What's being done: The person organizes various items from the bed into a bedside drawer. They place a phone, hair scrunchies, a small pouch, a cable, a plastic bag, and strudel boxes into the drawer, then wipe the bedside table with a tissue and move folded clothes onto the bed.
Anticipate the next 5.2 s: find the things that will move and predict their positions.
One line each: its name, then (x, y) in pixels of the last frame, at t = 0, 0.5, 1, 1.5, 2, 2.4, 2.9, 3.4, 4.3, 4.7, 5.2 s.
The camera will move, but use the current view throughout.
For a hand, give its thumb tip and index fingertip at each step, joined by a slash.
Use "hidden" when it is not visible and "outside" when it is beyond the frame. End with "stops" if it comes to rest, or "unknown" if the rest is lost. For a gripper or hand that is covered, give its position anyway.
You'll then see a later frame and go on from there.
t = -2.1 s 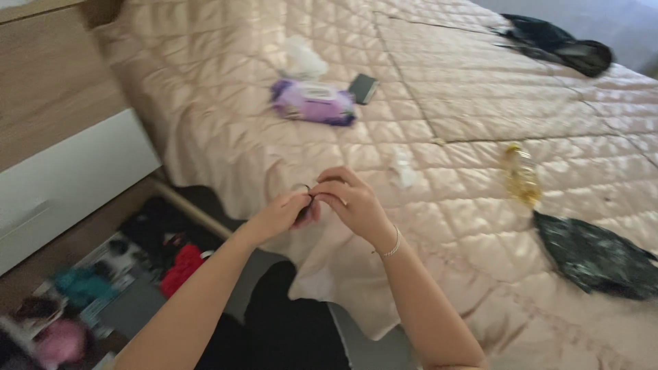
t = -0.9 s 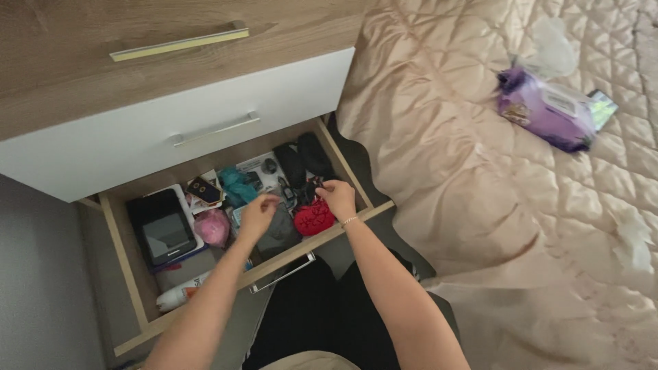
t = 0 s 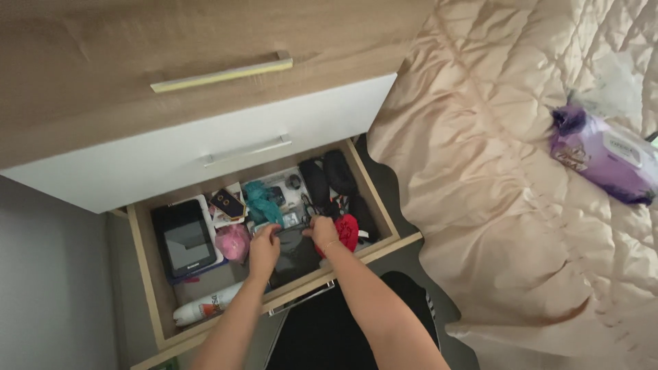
wristwatch with dark strap: (296, 230) (307, 223) stops
large white plastic bag package: hidden outside outside outside outside outside (360, 139) (318, 209) (320, 263) (299, 239) (315, 224)
left hand: (275, 236)/(280, 225) (272, 227)/(279, 215) (310, 67)/(316, 27) outside (349, 21)/(369, 21) (349, 105)/(376, 111) (303, 98)/(328, 107) (303, 186)/(286, 166) (266, 236)/(262, 202) (264, 216)/(266, 189) (283, 215)/(287, 193)
right hand: (303, 234)/(311, 228) (310, 206)/(318, 202) (422, 6)/outside outside outside (411, 21)/outside (395, 131)/(394, 84) (337, 213)/(368, 159) (419, 197)/(436, 139) (381, 186)/(374, 175) (360, 188)/(349, 179)

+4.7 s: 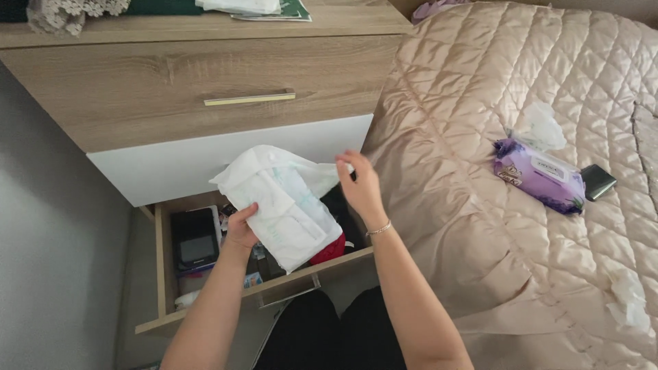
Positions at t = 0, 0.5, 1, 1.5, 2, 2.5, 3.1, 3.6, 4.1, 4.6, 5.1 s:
wristwatch with dark strap: (295, 227) (295, 227) (295, 227) (295, 227) (295, 227) (295, 227) (295, 227) (295, 227) (297, 239) (288, 200) (283, 203)
large white plastic bag package: (280, 206) (296, 205) (277, 185) (271, 206) (278, 207) (261, 228) (197, 237) (199, 241) (201, 237) stops
left hand: (257, 203)/(262, 183) (273, 207)/(278, 192) (248, 192)/(252, 180) (259, 205)/(255, 186) (270, 196)/(247, 187) (256, 228)/(252, 224) (187, 242)/(168, 226) (210, 248)/(205, 231) stops
right hand: (339, 162)/(336, 157) (330, 176)/(325, 175) (344, 182)/(344, 180) (270, 193)/(285, 170) (282, 201)/(288, 192) (266, 217)/(275, 213) (210, 244)/(223, 228) (233, 237)/(232, 231) (301, 231)/(306, 229) (292, 212)/(292, 208) (288, 212)/(292, 208)

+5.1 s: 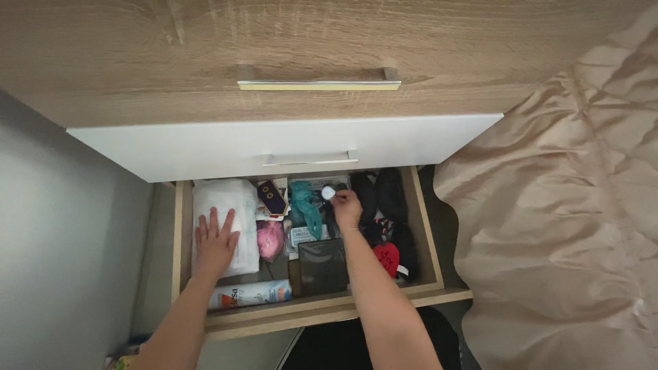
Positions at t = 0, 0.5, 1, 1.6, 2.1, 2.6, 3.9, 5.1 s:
large white plastic bag package: (226, 224) (226, 227) (223, 228) (209, 289) stops
stack of papers and booklets: hidden hidden outside outside outside outside (336, 192) (231, 223)
left hand: (237, 233)/(232, 211) (236, 234)/(232, 212) (232, 232)/(227, 208) outside outside outside (317, 257)/(297, 216) (202, 237)/(194, 221)
right hand: (331, 197)/(337, 193) (336, 202)/(344, 203) (361, 186)/(358, 188) outside outside outside (369, 247)/(374, 213) (250, 231)/(255, 215)

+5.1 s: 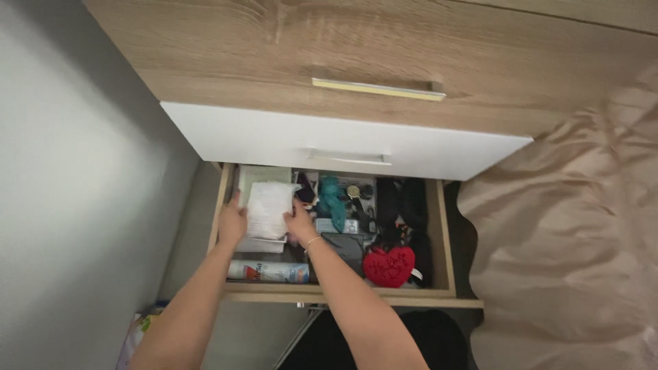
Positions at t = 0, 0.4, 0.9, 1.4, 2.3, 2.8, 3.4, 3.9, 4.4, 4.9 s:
stack of papers and booklets: (267, 203) (261, 202) (263, 198) (253, 212) stops
left hand: (244, 210)/(239, 196) (249, 214)/(243, 198) (260, 210)/(252, 193) (273, 214)/(274, 194) (543, 354)/(578, 354) outside outside outside outside outside
right hand: (284, 213)/(290, 199) (275, 212)/(287, 193) (270, 215)/(287, 196) (301, 218)/(308, 194) outside outside outside outside outside outside

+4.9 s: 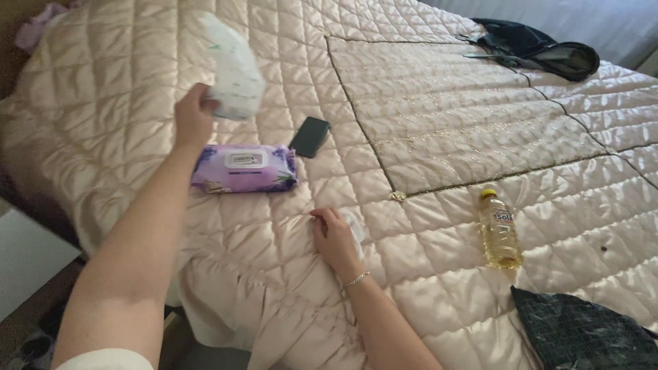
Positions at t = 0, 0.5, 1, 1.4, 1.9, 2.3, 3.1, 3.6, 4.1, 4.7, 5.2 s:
small white plastic bag with green print: (234, 72) (282, 142) (175, 308) outside outside outside outside outside outside outside outside
left hand: (217, 99)/(213, 91) (256, 173)/(257, 166) (156, 295)/(155, 282) (83, 335)/(115, 315) outside outside outside outside outside outside outside
right hand: (316, 221)/(311, 213) (270, 224)/(291, 175) (189, 314)/(195, 287) (93, 360)/(103, 335) outside outside outside outside outside outside outside

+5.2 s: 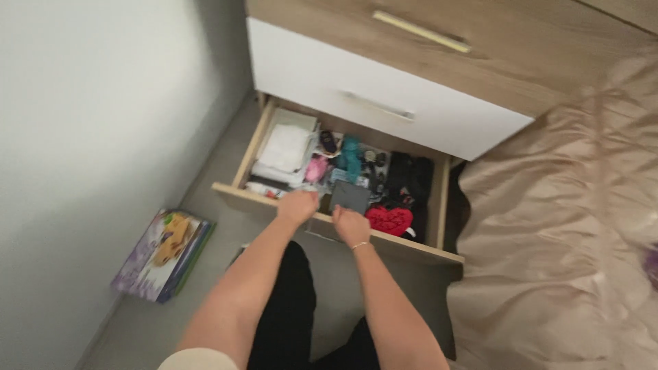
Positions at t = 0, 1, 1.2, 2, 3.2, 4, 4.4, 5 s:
stack of strudel boxes: (161, 255) (159, 261) (157, 272) (208, 236) (230, 225) (181, 220) (267, 201) (276, 219)
left hand: (314, 198)/(309, 205) (134, 276)/(142, 279) (146, 306)/(146, 308) (198, 253)/(198, 264) (213, 236)/(188, 243) (18, 249)/(132, 220) (182, 182)/(225, 183) (220, 223)/(224, 227)
right hand: (336, 208)/(342, 221) (219, 246)/(210, 239) (206, 254)/(202, 248) (224, 215)/(255, 198) (257, 227)/(279, 218) (240, 202)/(277, 177) (321, 212)/(347, 187) (332, 215)/(333, 214)

